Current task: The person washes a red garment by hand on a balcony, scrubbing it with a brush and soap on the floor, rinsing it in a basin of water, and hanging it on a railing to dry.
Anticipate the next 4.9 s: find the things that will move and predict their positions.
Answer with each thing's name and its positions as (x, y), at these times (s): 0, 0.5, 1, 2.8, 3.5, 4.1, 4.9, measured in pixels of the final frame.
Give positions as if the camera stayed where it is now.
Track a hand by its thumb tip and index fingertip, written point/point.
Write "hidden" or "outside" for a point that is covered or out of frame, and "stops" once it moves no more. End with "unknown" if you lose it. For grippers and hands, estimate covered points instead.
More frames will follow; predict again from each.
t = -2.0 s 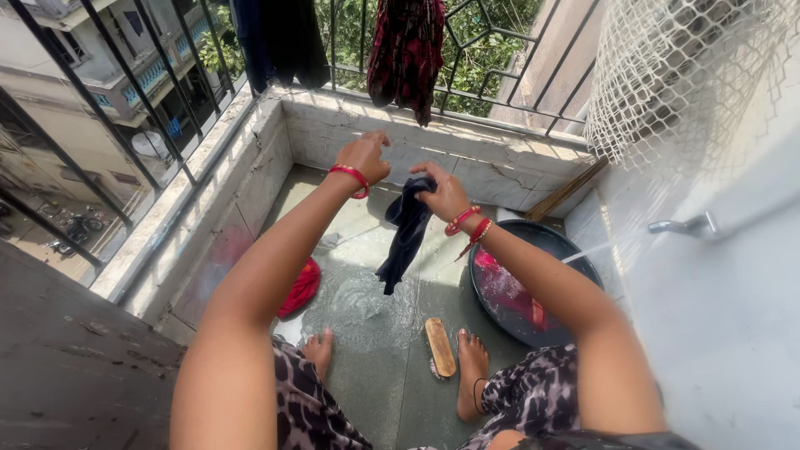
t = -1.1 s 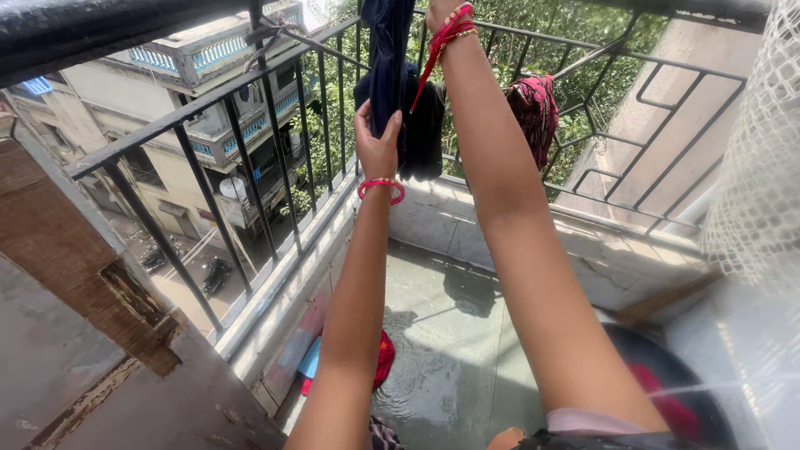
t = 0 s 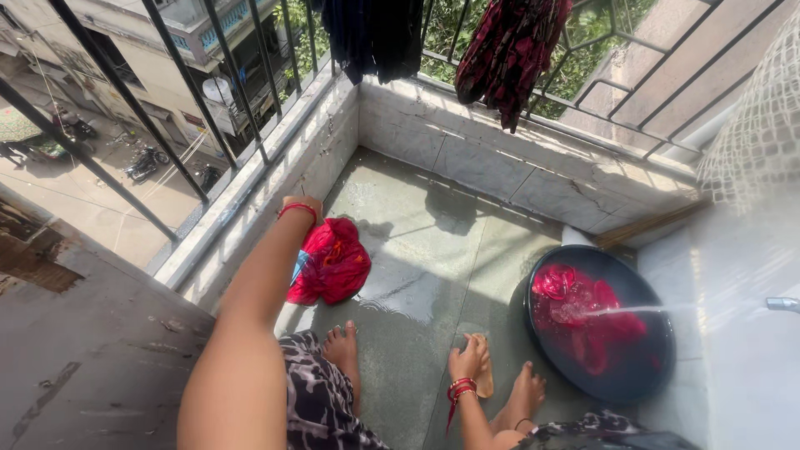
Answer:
red garment with orange drawstring: (331, 262) (331, 262) (331, 262) (331, 262) (331, 262) (337, 267) (393, 324)
wooden scrub brush: (481, 366) (496, 395) (495, 411) (499, 402) (472, 410) (546, 379) (546, 379)
left hand: (317, 221)/(311, 214) (394, 192)/(395, 183) outside (364, 5)/outside (363, 299)/(356, 277) (367, 304)/(353, 280) (449, 322)/(448, 311)
right hand: (455, 339)/(468, 323) (460, 361)/(479, 336) (453, 363)/(473, 338) (449, 367)/(475, 337) (449, 375)/(475, 349) (432, 410)/(455, 377) (420, 413)/(441, 399)

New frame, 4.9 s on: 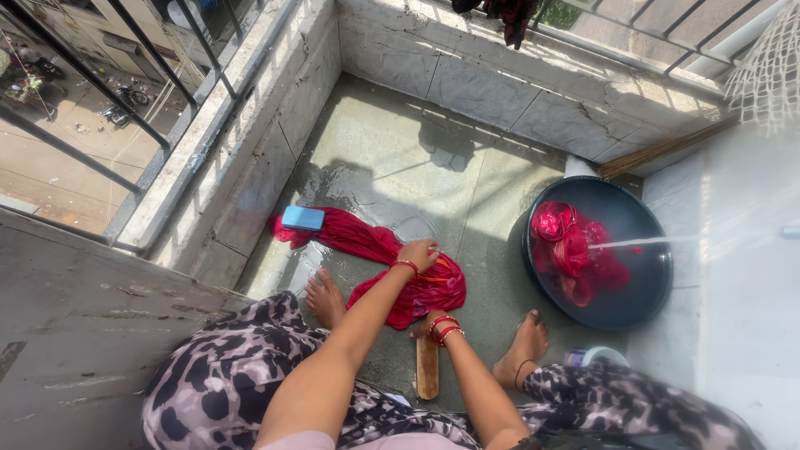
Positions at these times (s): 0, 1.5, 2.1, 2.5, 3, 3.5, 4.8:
red garment with orange drawstring: (381, 256) (398, 264) (402, 270) (399, 264) (427, 264) (478, 240) (475, 180)
blue soap bar: (302, 219) (550, 298) (559, 326) (552, 328) stops
left hand: (439, 253)/(439, 242) (499, 300)/(492, 239) (390, 270)/(382, 258) (442, 275)/(429, 260) (502, 234)/(509, 225) (447, 192)/(475, 165) (333, 96)/(377, 69)
right hand: (410, 338)/(432, 324) (518, 281)/(506, 270) (509, 304)/(519, 279) (437, 299)/(450, 269) (464, 260)/(479, 254) (545, 258)/(552, 250) (629, 188)/(625, 187)

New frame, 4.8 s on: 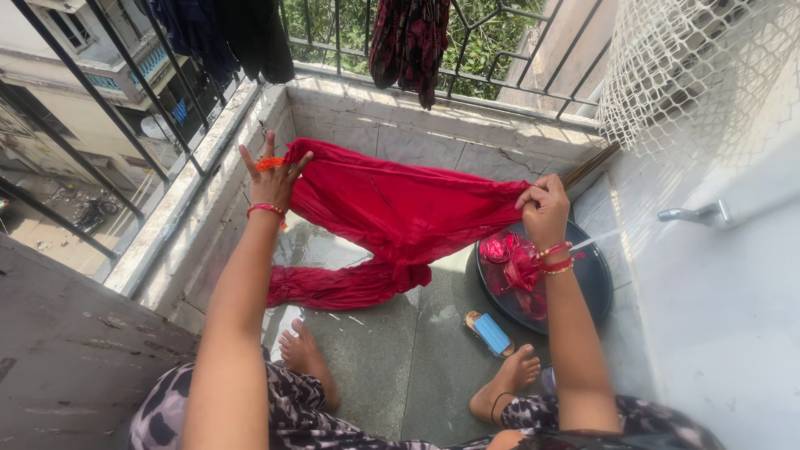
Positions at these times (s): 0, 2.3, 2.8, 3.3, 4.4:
red garment with orange drawstring: (394, 219) hidden (401, 120) (399, 129) (379, 247)

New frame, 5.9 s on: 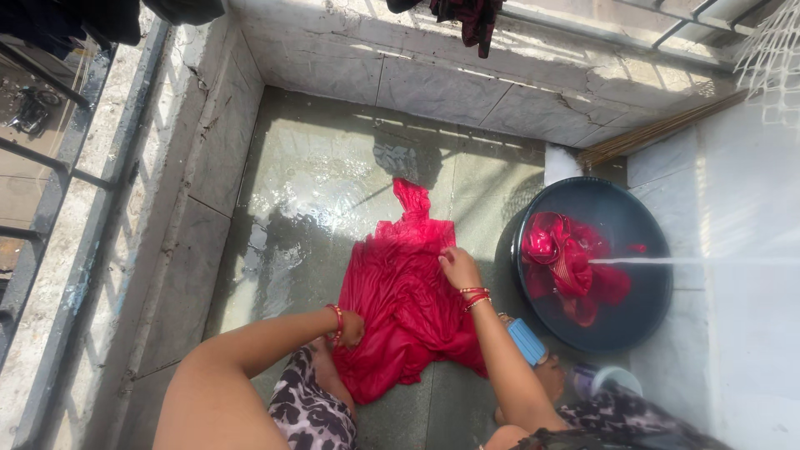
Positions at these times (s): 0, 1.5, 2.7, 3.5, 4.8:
red garment with orange drawstring: (402, 300) (394, 306) (393, 261) (400, 232) (400, 232)
left hand: (355, 343)/(351, 341) (276, 223)/(274, 232) (334, 196)/(332, 190) (369, 269)/(353, 245) (396, 341)/(400, 315)
right hand: (440, 262)/(445, 256) (544, 197)/(544, 200) (458, 160)/(460, 160) (436, 269)/(454, 251) (564, 302)/(557, 316)

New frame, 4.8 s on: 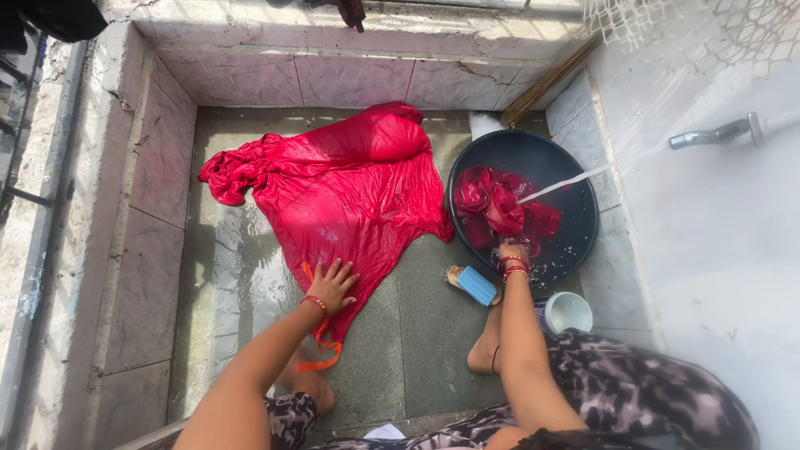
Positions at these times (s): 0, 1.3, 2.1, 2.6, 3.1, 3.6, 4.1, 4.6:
red garment with orange drawstring: (350, 200) (334, 198) (331, 210) (331, 209) (327, 203) (345, 200) (343, 208) (339, 202)
blue soap bar: (476, 285) (349, 265) (326, 169) (299, 177) (376, 161) (237, 264) stops
wooden scrub brush: (462, 279) (462, 279) (462, 279) (462, 279) (462, 279) (400, 342) (391, 271) (369, 339)
left hand: (355, 302)/(355, 279) (373, 335)/(372, 302) (375, 348)/(376, 312) (374, 346)/(375, 311) (375, 338)/(374, 305) (373, 332)/(376, 302) (385, 333)/(378, 301) (378, 389)/(397, 355)
right hand: (500, 234)/(498, 249) (352, 265)/(343, 246) (318, 192)/(323, 168) (299, 199)/(304, 173) (373, 176)/(391, 160) (377, 316)/(405, 295) (382, 272)/(388, 250) (356, 332)/(342, 324)

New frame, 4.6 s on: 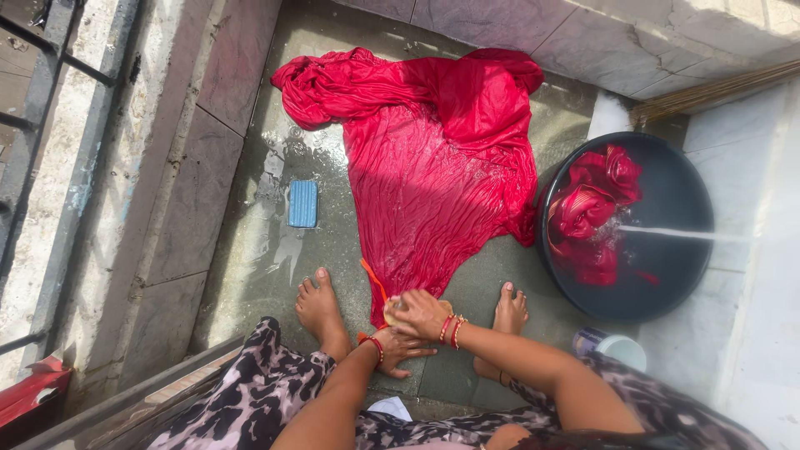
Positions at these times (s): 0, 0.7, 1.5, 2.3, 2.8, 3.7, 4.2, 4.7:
red garment with orange drawstring: (425, 162) (429, 155) (424, 153) (416, 190) (413, 207) (425, 176) (433, 169) (427, 182)
wooden scrub brush: (406, 311) (385, 176) (434, 117) (440, 308) (481, 128) (374, 163) (359, 217) (414, 158)
left hand: (406, 372)/(434, 345) (420, 377)/(444, 346) (452, 285)/(468, 265) (435, 375)/(436, 361) (442, 372)/(436, 365) (444, 364)/(439, 357) (453, 359)/(448, 349) (376, 210)/(373, 193)
right hand: (402, 312)/(390, 300) (383, 196)/(382, 181) (429, 130)/(438, 112) (426, 319)/(433, 297) (460, 152)/(472, 132) (376, 186)/(369, 176) (365, 235)/(355, 228) (410, 167)/(420, 145)

